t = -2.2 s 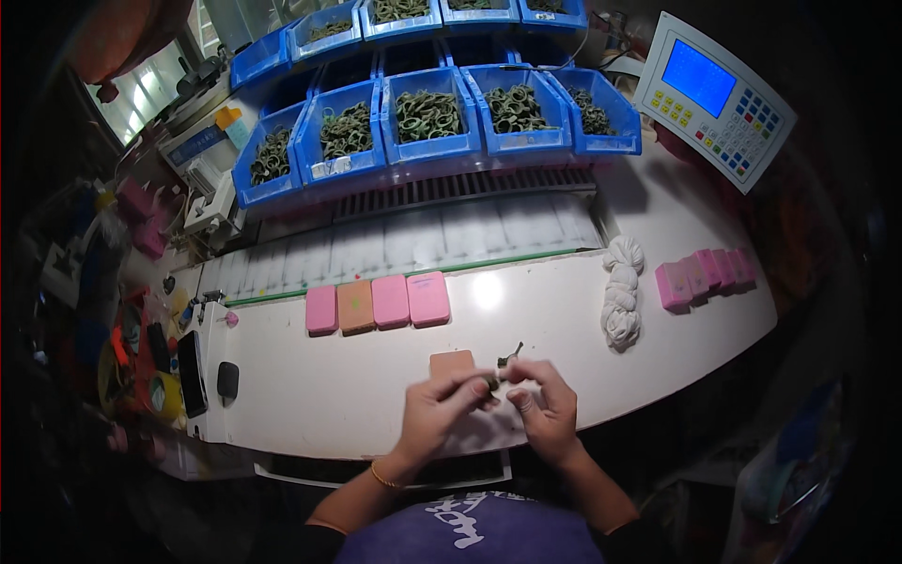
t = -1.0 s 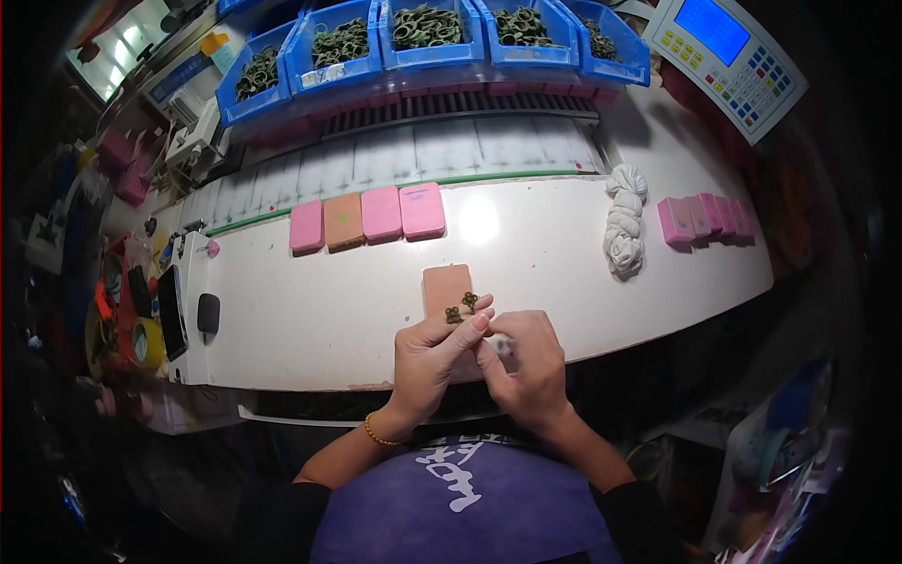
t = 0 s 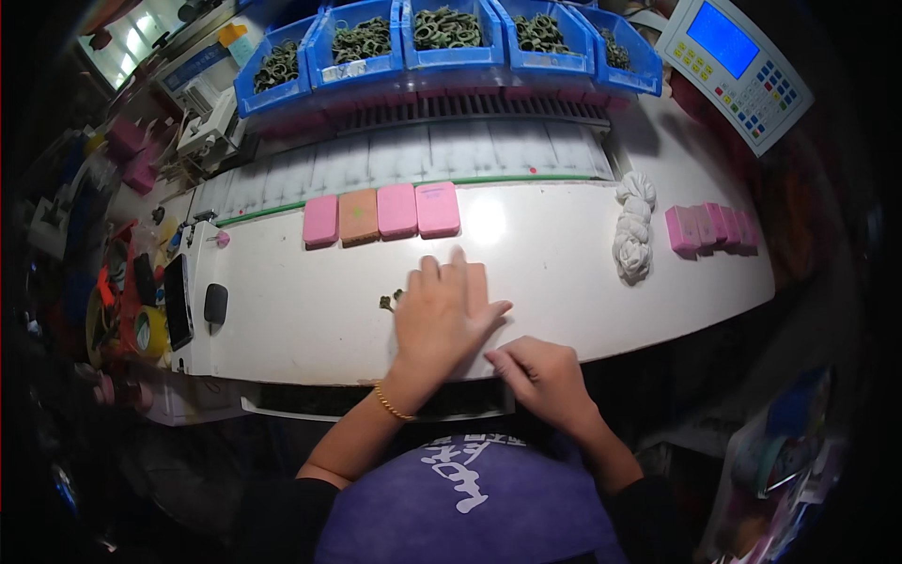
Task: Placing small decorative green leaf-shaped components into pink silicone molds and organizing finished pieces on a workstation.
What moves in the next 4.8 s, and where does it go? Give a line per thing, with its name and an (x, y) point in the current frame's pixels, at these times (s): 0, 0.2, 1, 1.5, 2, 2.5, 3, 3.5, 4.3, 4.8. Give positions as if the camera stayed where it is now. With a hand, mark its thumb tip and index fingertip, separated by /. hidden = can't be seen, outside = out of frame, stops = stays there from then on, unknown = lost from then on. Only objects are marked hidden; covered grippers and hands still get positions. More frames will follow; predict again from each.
plain tan silicone mold: (488, 299) (499, 305) (329, 277) stops
pink silicone mold with blue writing: (437, 209) (437, 209) (437, 209) (468, 287) (492, 323) (487, 317) (498, 325) (474, 318) (504, 301) (487, 300)
green two-leaf wax sprig: hidden hidden hidden hidden hidden (465, 319) (495, 331) (504, 318) (559, 262) (559, 262)
left hand: (488, 301)/(461, 260) (510, 324)/(498, 267) (352, 284)/(316, 260) (489, 325)/(466, 264) (495, 352)/(485, 299) (479, 347)/(460, 290) (490, 348)/(489, 301) (452, 329)/(441, 283) (489, 328)/(506, 299) (491, 349)/(469, 262)
right hand: (494, 359)/(505, 362) (522, 327)/(521, 308) (465, 245)/(476, 176) (471, 344)/(464, 294) (498, 327)/(488, 290) (534, 296)/(534, 256) (504, 319)/(509, 308) (512, 315)/(513, 323) (513, 325)/(514, 294) (570, 298)/(573, 282)

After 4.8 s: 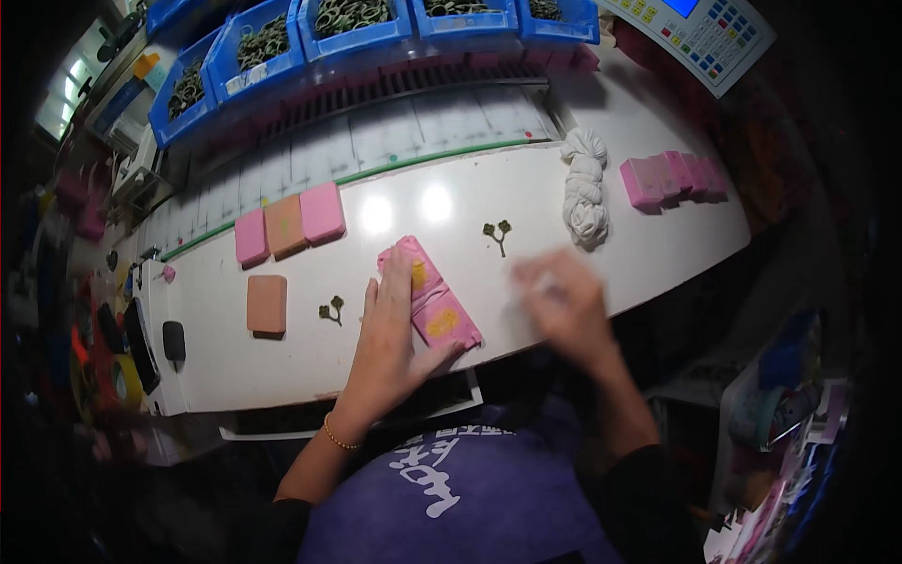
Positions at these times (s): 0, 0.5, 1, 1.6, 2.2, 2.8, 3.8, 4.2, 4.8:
pink silicone mold with blue writing: (430, 296) (433, 296) (442, 292) (475, 294) (365, 287) (279, 280) (255, 295) stops
green two-leaf wax sprig: (498, 234) (498, 234) (498, 234) (498, 234) (498, 234) (471, 241) (426, 297) (418, 293) (431, 299)
knotted white cloth bundle: (585, 186) (498, 258) (472, 234) (598, 225) stops
left hand: (450, 342)/(408, 255) (455, 350)/(386, 242) (464, 349)/(392, 236) (460, 313)/(450, 279) (325, 276)/(307, 268) (300, 280)/(261, 262) (437, 311)/(451, 306) (434, 309)/(443, 309) (424, 313)/(437, 312)
right hand: (527, 278)/(528, 260) (524, 299)/(494, 256) (500, 268)/(470, 225) (493, 296)/(486, 277) (541, 234)/(556, 205) (503, 259)/(505, 260) (452, 340)/(443, 358) (449, 396)/(471, 396) (451, 306)/(438, 298)

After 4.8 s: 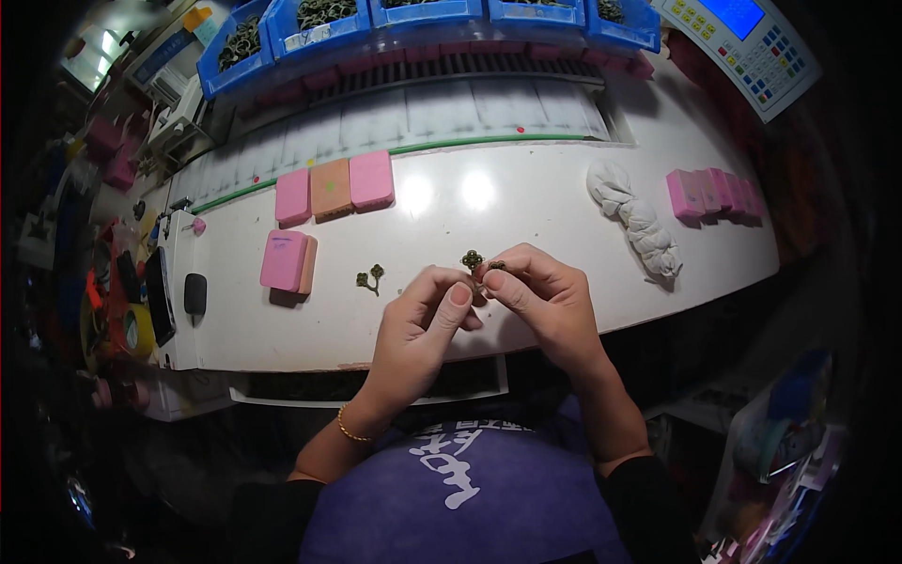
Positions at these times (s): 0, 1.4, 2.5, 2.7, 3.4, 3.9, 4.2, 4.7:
plain tan silicone mold: (306, 268) (306, 268) hidden hidden hidden hidden (259, 153) hidden
pink silicone mold with blue writing: (283, 261) (283, 261) (283, 261) (290, 261) (259, 218) (227, 160) (238, 167) (259, 202)
green two-leaf wax sprig: (475, 275) (473, 322) (485, 290) (482, 276) (374, 263) stops
left hand: (463, 290)/(474, 291) (470, 299)/(474, 315) (377, 262)/(361, 246) (318, 272)/(287, 242) (287, 223)/(254, 199) (240, 155)/(216, 148) (251, 168)/(233, 154) (271, 205)/(251, 188)
right hand: (490, 286)/(478, 277) (494, 301)/(482, 293) (496, 281)/(486, 271) (490, 265)/(481, 255) (469, 231)/(463, 224) (467, 235)/(456, 216) (753, 113)/(782, 123) (766, 84)/(788, 102)

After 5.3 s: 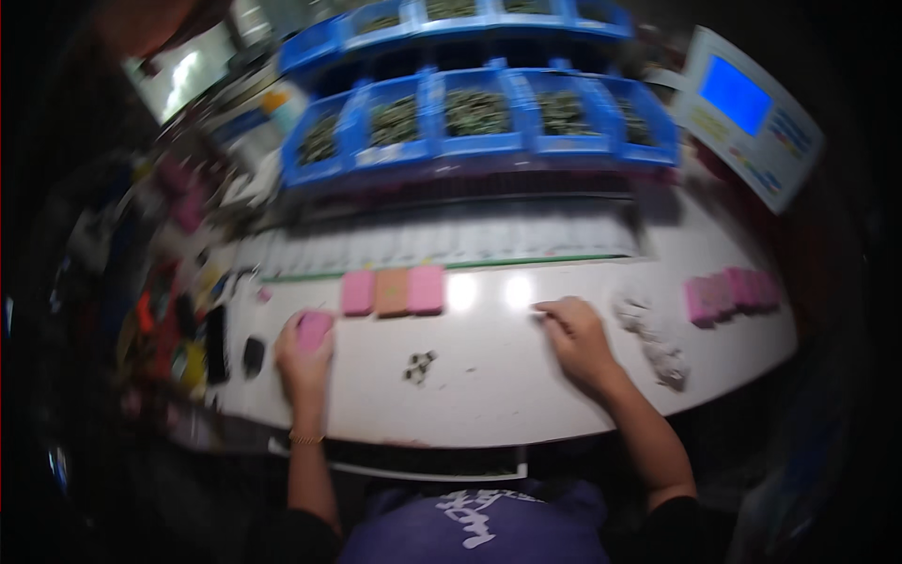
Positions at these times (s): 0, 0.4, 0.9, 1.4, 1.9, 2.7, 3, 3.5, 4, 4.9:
pink silicone mold with blue writing: (313, 330) (309, 255) (344, 227) (342, 238) (287, 273) stops
pink silicone mold: (426, 289) (426, 289) (426, 289) (426, 289) (426, 289) (446, 315) (365, 359) (351, 361) (442, 365) (481, 392)
left hand: (327, 332)/(303, 313) (331, 251)/(308, 242) (360, 225)/(332, 210) (353, 233)/(331, 226) (390, 329)/(369, 300) (417, 376)/(389, 340) (394, 378)/(368, 340) (382, 373)/(351, 339) (471, 386)/(440, 345) (496, 407)/(484, 369)
right hand: (552, 320)/(544, 308) (549, 317)/(542, 311) (550, 313)/(544, 309) (549, 315)/(544, 312) (507, 328)/(502, 278) (452, 335)/(452, 271) (429, 388)/(421, 323) (441, 383)/(440, 333) (447, 481)/(449, 469) (474, 363)/(473, 347)

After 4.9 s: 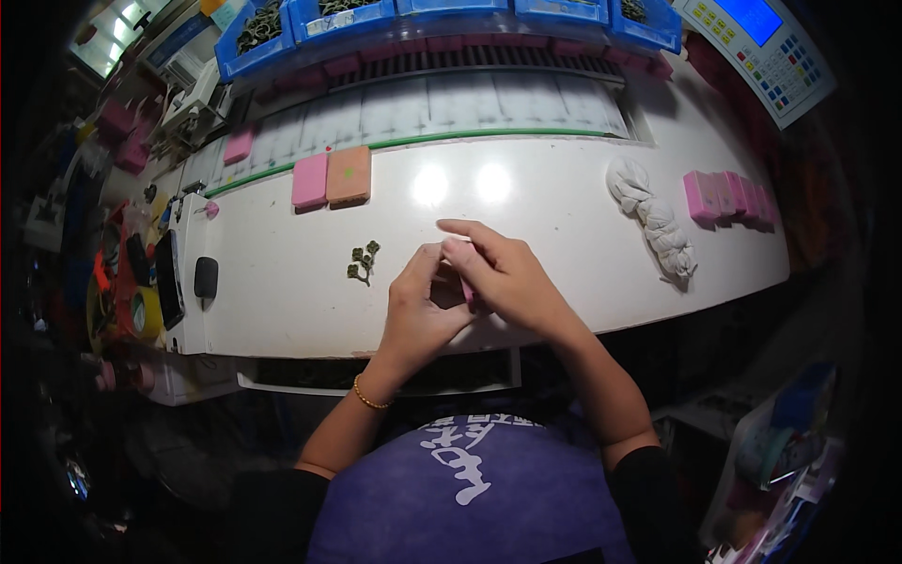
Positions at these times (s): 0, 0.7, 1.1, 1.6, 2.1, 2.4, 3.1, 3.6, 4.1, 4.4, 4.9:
pink silicone mold: (467, 282) (463, 274) (478, 267) (452, 250) (482, 255) (478, 251) (476, 258) (453, 279) (474, 279) (475, 284) (491, 295)
green two-leaf wax sprig: hidden (442, 271) (466, 262) (494, 252) (530, 211) stops
knotted white cloth bundle: (651, 220) (651, 220) (651, 220) (651, 220) (633, 196) (568, 233) (629, 220) (638, 222) stops
left hand: (484, 301)/(468, 254) (436, 272)/(434, 240) (487, 286)/(480, 237) (410, 226)/(394, 195) (481, 305)/(464, 213) (491, 309)/(444, 196) (497, 307)/(438, 191) (471, 294)/(442, 225) (470, 300)/(464, 276) (471, 304)/(464, 276) (475, 310)/(483, 282)
right hand: (456, 246)/(454, 230) (516, 266)/(506, 222) (486, 267)/(495, 261) (506, 254)/(502, 273) (640, 209)/(641, 179) (579, 281)/(560, 237) (580, 267)/(577, 205) (486, 284)/(484, 236) (488, 299)/(486, 268) (494, 297)/(487, 271) (506, 303)/(493, 289)

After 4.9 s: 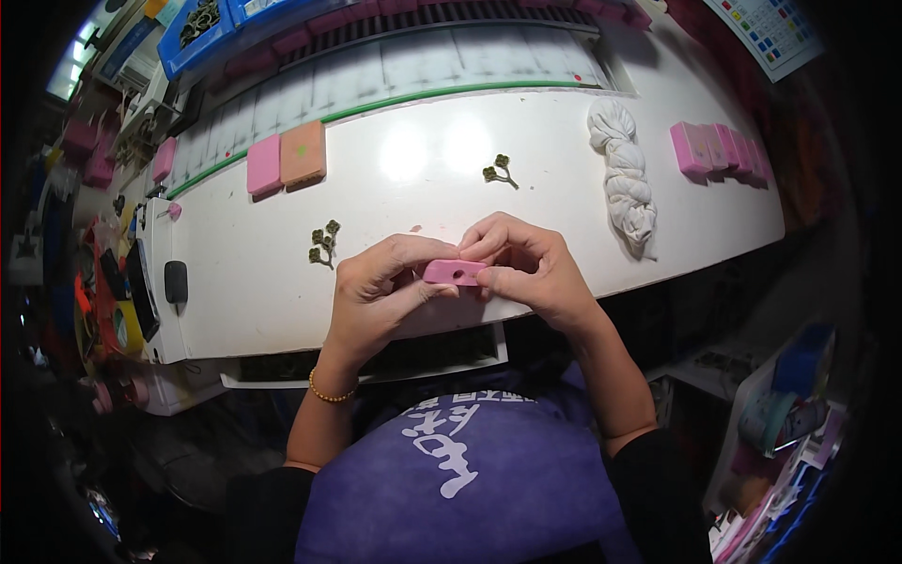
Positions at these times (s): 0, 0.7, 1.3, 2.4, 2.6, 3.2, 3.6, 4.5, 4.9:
pink silicone mold: (455, 272) (462, 263) (464, 248) (167, 142) (168, 143) (176, 148) stops
green two-leaf wax sprig: (499, 172) (499, 172) (499, 172) (494, 169) (508, 178) (406, 212) (448, 270) (326, 250) hidden
left hand: (446, 286)/(452, 255) (456, 279)/(455, 247) (453, 262)/(452, 233) (200, 130)/(185, 128) (224, 130)/(196, 128) (436, 214)/(456, 201) (466, 261)/(478, 280) (341, 260)/(338, 279) (335, 162)/(291, 131)
right hand: (479, 276)/(464, 262) (479, 269)/(474, 255) (500, 234)/(473, 228) (541, 188)/(545, 193) (545, 194)/(548, 198) (469, 223)/(462, 207) (478, 281)/(483, 255) (455, 346)/(480, 357) (522, 157)/(556, 116)

